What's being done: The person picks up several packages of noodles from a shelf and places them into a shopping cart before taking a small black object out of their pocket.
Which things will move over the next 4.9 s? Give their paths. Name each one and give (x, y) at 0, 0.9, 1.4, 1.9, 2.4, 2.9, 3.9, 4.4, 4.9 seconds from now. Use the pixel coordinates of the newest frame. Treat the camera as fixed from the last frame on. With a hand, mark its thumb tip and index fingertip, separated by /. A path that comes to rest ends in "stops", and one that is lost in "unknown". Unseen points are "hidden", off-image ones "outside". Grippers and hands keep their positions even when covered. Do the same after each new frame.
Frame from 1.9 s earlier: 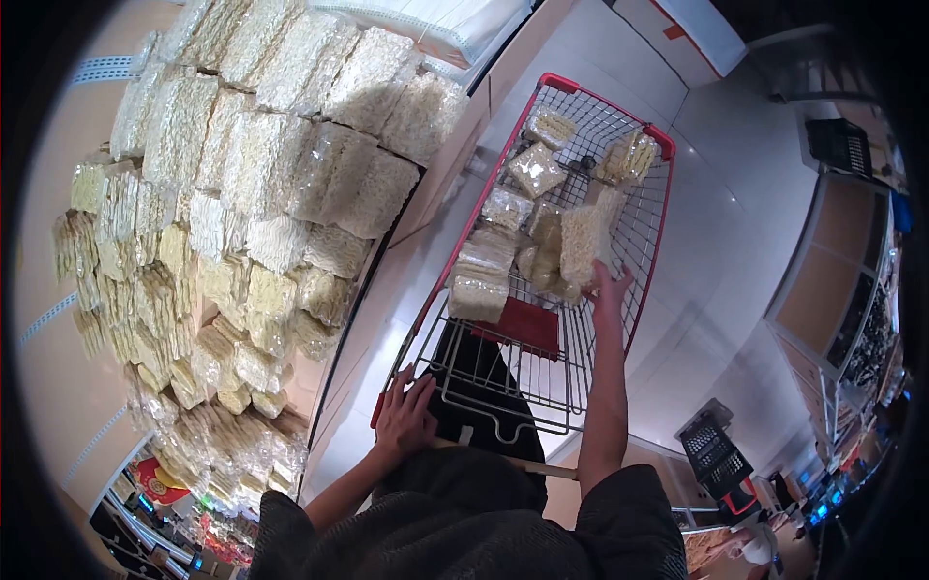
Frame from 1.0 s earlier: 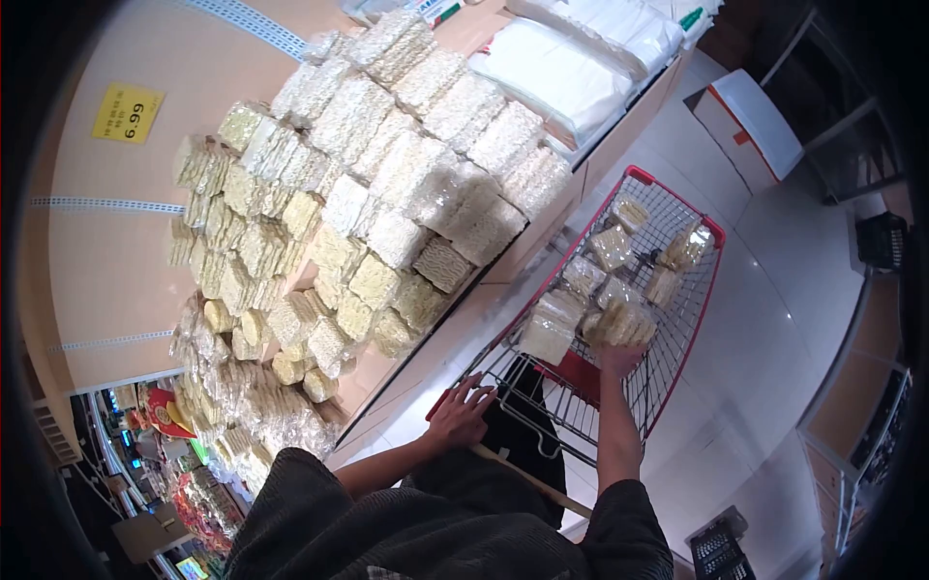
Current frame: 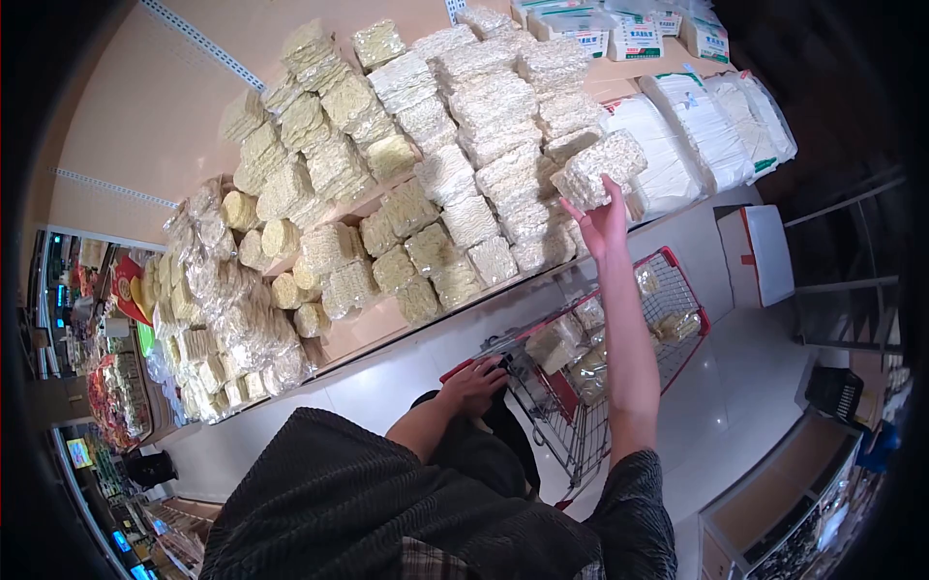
red-trimmed wire shopping cart: (595, 362) (597, 325) (621, 314) (638, 345) (611, 364) (545, 385) (405, 449) (351, 459) (298, 458)
long pack of pale noodles: (599, 168) (576, 85) (567, 76) stops
left hand: (487, 399)/(506, 377) (495, 386)/(512, 360) (508, 380)/(524, 355) (516, 370)/(532, 347) (499, 377)/(515, 354) (435, 385)/(451, 365) (335, 440)/(344, 426) (300, 449)/(306, 435) (263, 451)/(267, 440)
right hand: (606, 177)/(597, 174) (563, 80)/(573, 96) (631, 326)/(631, 321) (577, 430)/(596, 428) (557, 437)/(584, 437) (488, 454)/(514, 455) (389, 499)/(408, 500) (348, 503)/(362, 504) (311, 499)/(319, 502)

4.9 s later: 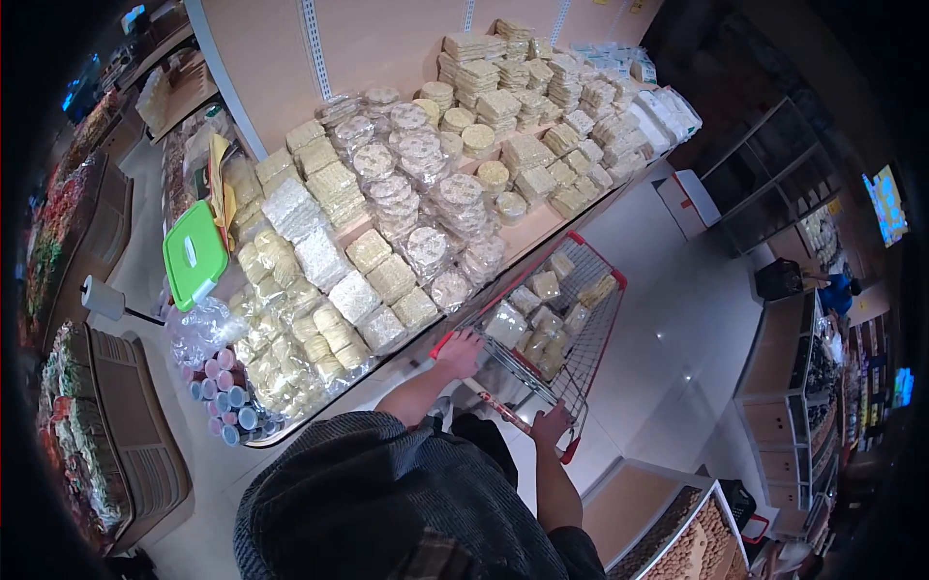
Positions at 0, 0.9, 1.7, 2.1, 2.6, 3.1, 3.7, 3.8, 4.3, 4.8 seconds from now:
red-trimmed wire shopping cart: (544, 331) (469, 418) (437, 441) (434, 435) (435, 437) (443, 433) (465, 418) (467, 418) (482, 405) (500, 384)
square pack of white noodles: (505, 325) (505, 325) (396, 435) (396, 424) (404, 436) (410, 343) (390, 326) stops
left hand: (474, 366)/(481, 344) (392, 446)/(398, 427) (384, 461)/(379, 433) (404, 451)/(378, 414) (414, 462)/(391, 416) (385, 362)/(421, 326) (361, 337)/(410, 310) (360, 337)/(411, 312) (367, 343)/(411, 316) (405, 342)/(408, 314)
right hand: (541, 413)/(560, 400) (468, 491)/(487, 481) (412, 529)/(431, 523) (408, 533)/(417, 529) (411, 528)/(419, 525) (420, 519)/(429, 515) (438, 513)/(446, 508) (441, 513)/(448, 508) (459, 502)/(465, 497) (483, 482)/(487, 476)

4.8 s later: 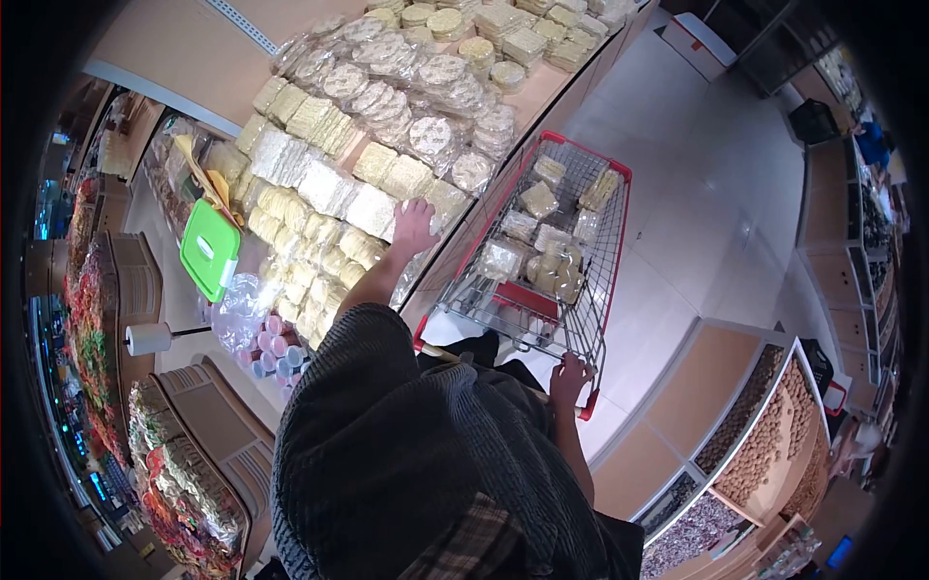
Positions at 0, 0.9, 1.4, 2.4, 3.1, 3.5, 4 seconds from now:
red-trimmed wire shopping cart: (549, 254) (555, 229) (569, 228) (626, 209) (662, 174) (673, 158) (685, 137)
left hand: (438, 238)/(432, 210) (430, 252)/(407, 216) (431, 247)/(412, 212) (567, 249)/(561, 246) (607, 203)/(603, 198) (630, 176)/(625, 172) (651, 153)/(646, 148)
right hand: (560, 365)/(563, 358) (587, 334)/(589, 325) (598, 334)/(602, 322) (622, 312)/(638, 298) (651, 274)/(663, 264) (661, 257)/(677, 245) (678, 234)/(692, 222)

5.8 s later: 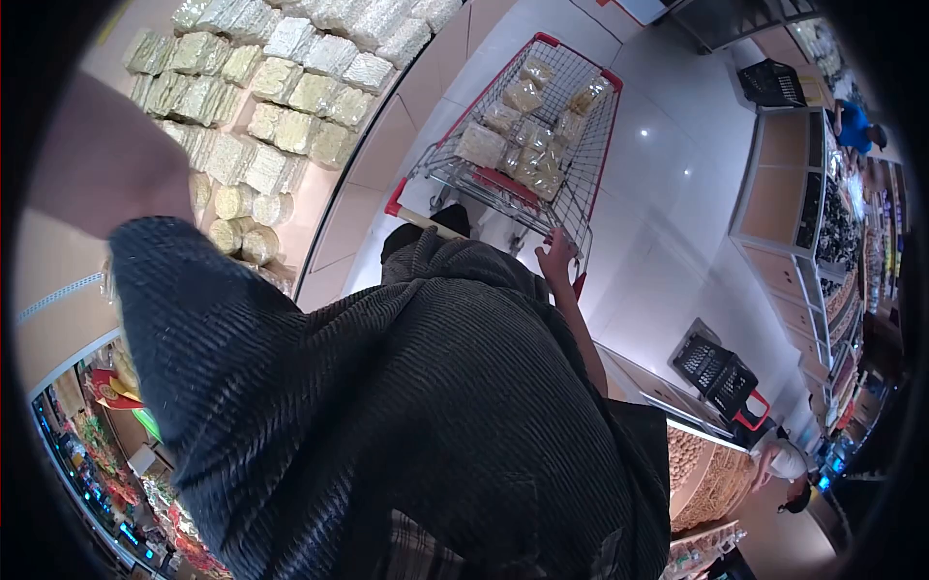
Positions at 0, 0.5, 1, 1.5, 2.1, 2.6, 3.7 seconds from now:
red-trimmed wire shopping cart: (525, 145) (524, 146) (523, 147) (521, 148) (514, 134) stops

